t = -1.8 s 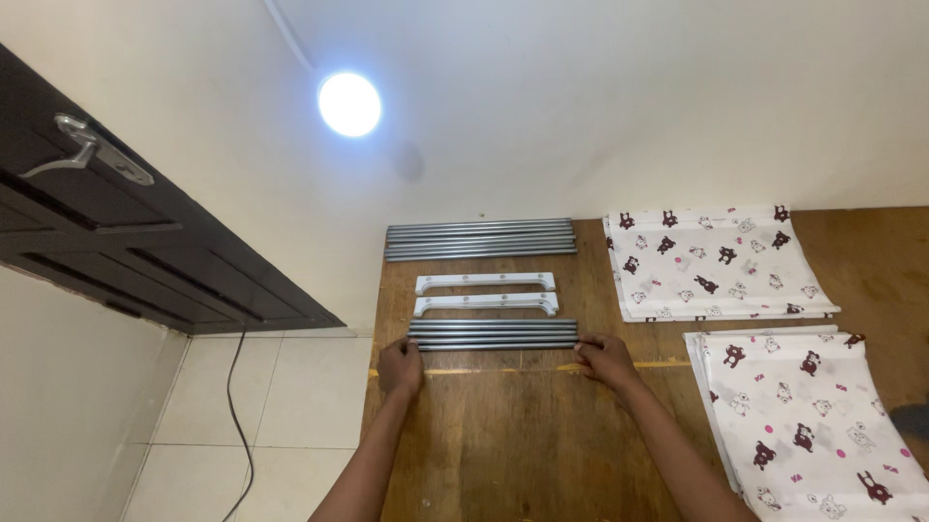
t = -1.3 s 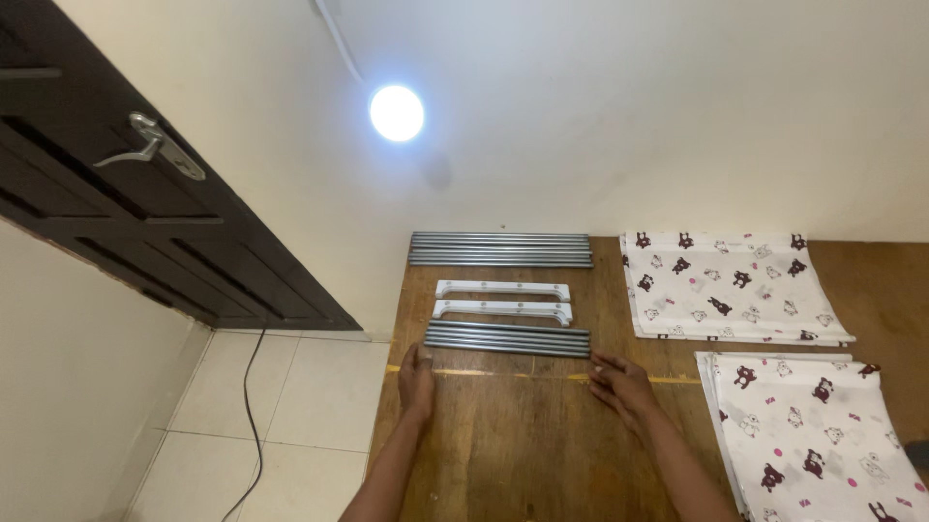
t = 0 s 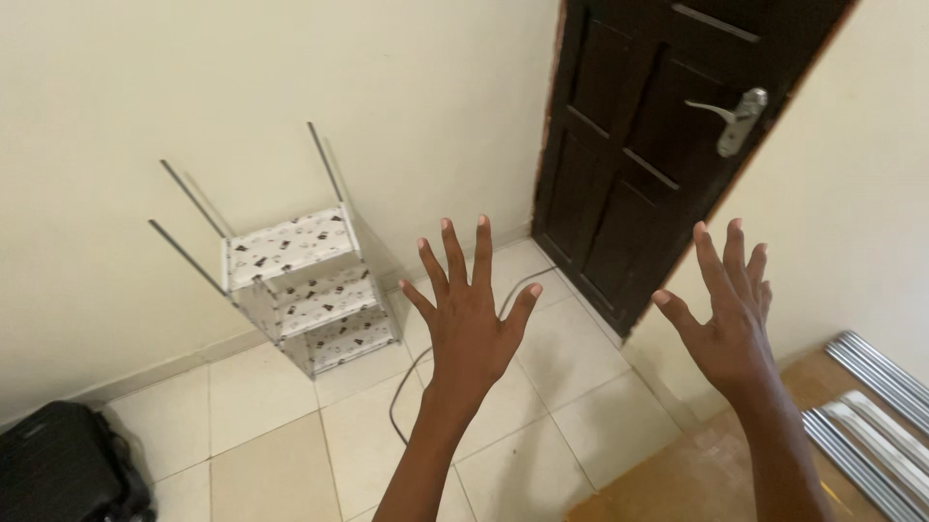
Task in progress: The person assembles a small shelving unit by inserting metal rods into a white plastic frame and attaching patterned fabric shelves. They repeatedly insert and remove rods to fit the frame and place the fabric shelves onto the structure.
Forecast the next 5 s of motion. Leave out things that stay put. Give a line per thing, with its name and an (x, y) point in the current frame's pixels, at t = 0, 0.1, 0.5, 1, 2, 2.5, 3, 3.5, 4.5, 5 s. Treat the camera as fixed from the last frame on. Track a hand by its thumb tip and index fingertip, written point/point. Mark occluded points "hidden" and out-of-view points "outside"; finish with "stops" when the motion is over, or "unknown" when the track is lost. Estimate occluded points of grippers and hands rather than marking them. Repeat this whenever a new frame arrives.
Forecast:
gray metal rod: (325, 162) (325, 162) (325, 162) (325, 162) (325, 162) (316, 164) (322, 154) (328, 150) (327, 153) (321, 106)
left hand: (540, 286)/(483, 221) (465, 282)/(404, 222) (250, 301)/(181, 256) (181, 244)/(120, 222) (289, 187)/(262, 177) (315, 236)/(298, 225) (318, 244)/(295, 216) (323, 244)/(302, 218) (322, 252)/(303, 225) (323, 226)/(305, 214)
right hand: (655, 298)/(700, 228) (580, 281)/(618, 213) (397, 231)/(425, 190) (329, 172)/(349, 157) (326, 154)/(337, 159) (316, 170)/(323, 168) (323, 159)/(322, 162) (319, 156)/(334, 157) (322, 152)/(332, 162) (317, 100)/(326, 115)

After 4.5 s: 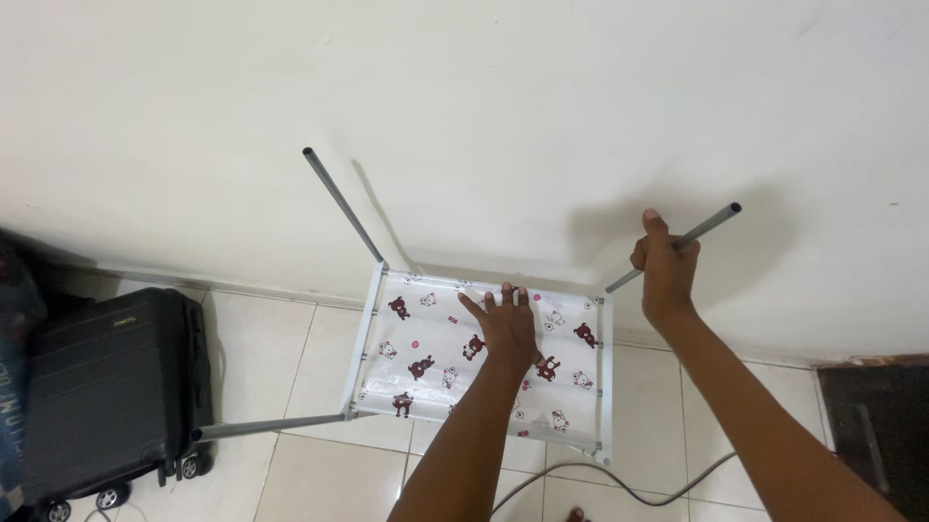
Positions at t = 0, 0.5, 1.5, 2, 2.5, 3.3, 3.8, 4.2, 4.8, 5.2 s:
gray metal rod: (672, 248) (798, 198) outside hidden hidden hidden hidden outside outside outside
left hand: (539, 370)/(518, 288) (566, 344)/(533, 283) outside outside unknown
right hand: (647, 218)/(666, 265) (777, 155)/(784, 221) outside unknown

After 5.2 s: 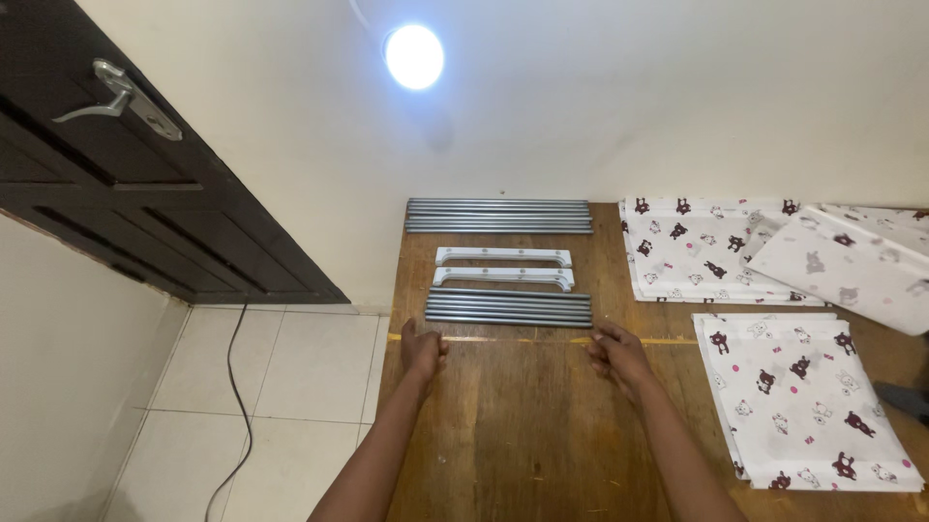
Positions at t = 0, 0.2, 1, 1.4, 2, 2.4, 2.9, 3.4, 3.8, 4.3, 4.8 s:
bear-print fabric sheet: (801, 400) (801, 400) (801, 400) (801, 400) (801, 400) outside outside (899, 386) (874, 390) (840, 412) (840, 412)
bear-print fabric sheet: (849, 268) (849, 268) (849, 268) (849, 268) (849, 268) (849, 268) (849, 268) (849, 268) (849, 268) (806, 277) (852, 341)
left hand: (435, 339)/(412, 320) (429, 333)/(412, 321) (541, 326)/(532, 301) (677, 355)/(660, 310) (739, 236)/(723, 245) (733, 219)/(691, 221) (783, 244)/(757, 221) (758, 427)/(771, 375) (734, 417)/(755, 395) (746, 403)/(747, 369) (755, 323)/(746, 290)
right hand: (598, 334)/(595, 325) (605, 335)/(604, 324) (681, 367)/(682, 345) (819, 429)/(843, 397) (921, 324)/(913, 310) (871, 280)/(856, 269) outside (908, 453)/(904, 433) (925, 370)/outside (877, 297)/(884, 311) outside

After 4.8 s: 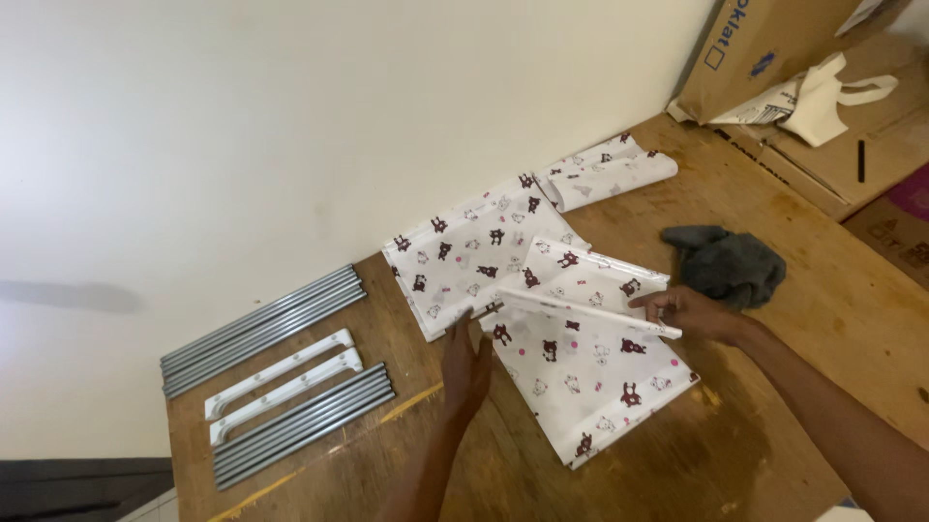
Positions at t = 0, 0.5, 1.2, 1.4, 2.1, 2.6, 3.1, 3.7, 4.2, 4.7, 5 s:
bear-print fabric sheet: (588, 293) (592, 356) (590, 368) (590, 368) (590, 368) (590, 368) hidden hidden hidden hidden hidden
bear-print fabric sheet: (607, 173) (607, 173) (607, 173) (600, 170) (587, 253) (568, 320) (567, 351) (573, 379) stops
dark gray cloth: (729, 267) (729, 267) (729, 267) (729, 267) (729, 267) (729, 267) (729, 267) (724, 286) (681, 277) (618, 341) (584, 375)
left hand: (488, 336)/(471, 308) (565, 453)/(558, 440) (523, 376)/(527, 345) (522, 374)/(528, 343) (552, 335)/(529, 325) (540, 369)/(535, 333) (516, 363)/(497, 345) (538, 395)/(528, 357) (549, 416)/(537, 360) (539, 357)/(511, 309) (485, 352)/(405, 289)
right hand: (655, 326)/(657, 331) (643, 348)/(626, 332) (589, 234)/(566, 208) (565, 216)/(558, 199) (586, 338)/(613, 292) (569, 444)/(560, 426) (724, 310)/(775, 278) (756, 292)/(763, 282) (729, 276)/(725, 261) (601, 347)/(607, 322) (509, 313)/(506, 292)

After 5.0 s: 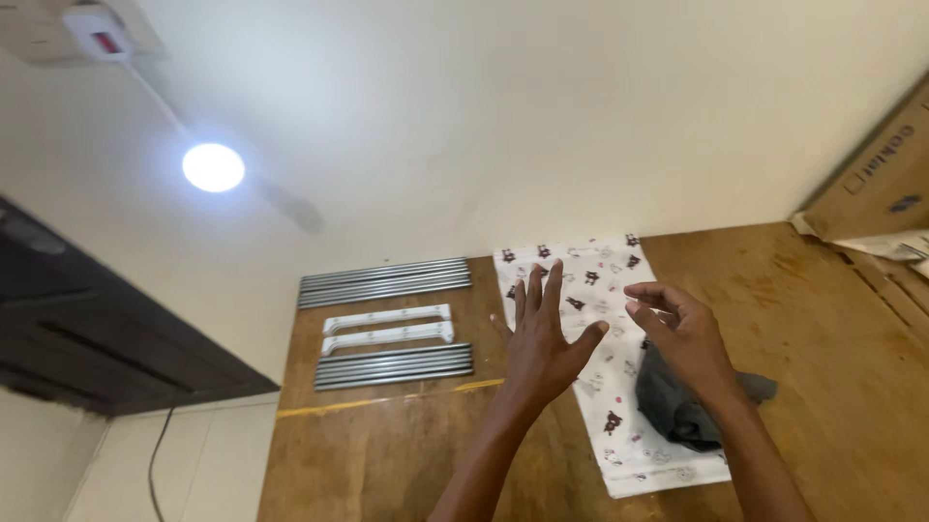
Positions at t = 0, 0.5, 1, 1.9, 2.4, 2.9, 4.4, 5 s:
left hand: (608, 328)/(555, 262) (111, 444)/(19, 407) outside unknown
right hand: (633, 307)/(631, 293) (303, 379)/(301, 344) outside unknown

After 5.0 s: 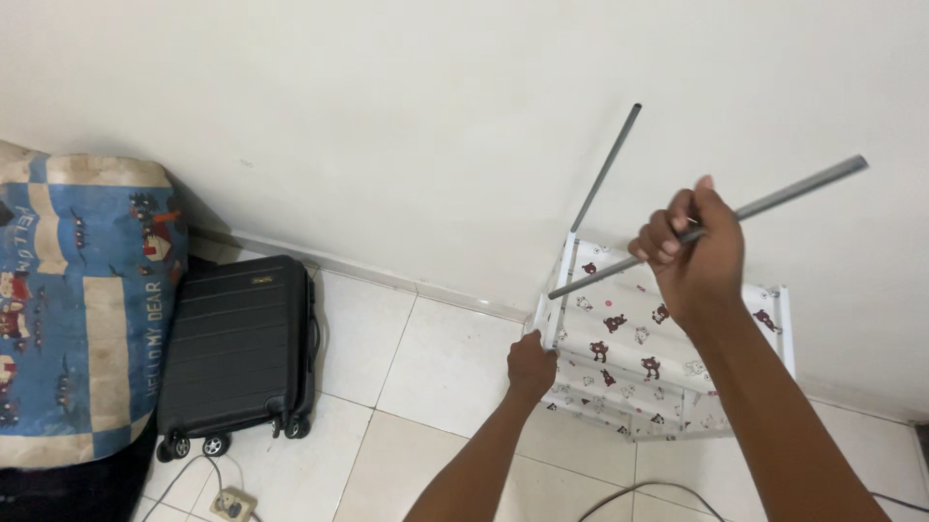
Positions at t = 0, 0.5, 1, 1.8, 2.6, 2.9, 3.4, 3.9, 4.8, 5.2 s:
gray metal rod: (707, 228) outside outside hidden hidden hidden outside outside hidden hidden
left hand: (553, 351)/(543, 341) (770, 334)/(778, 330) outside unknown
right hand: (709, 185)/(689, 233) outside unknown

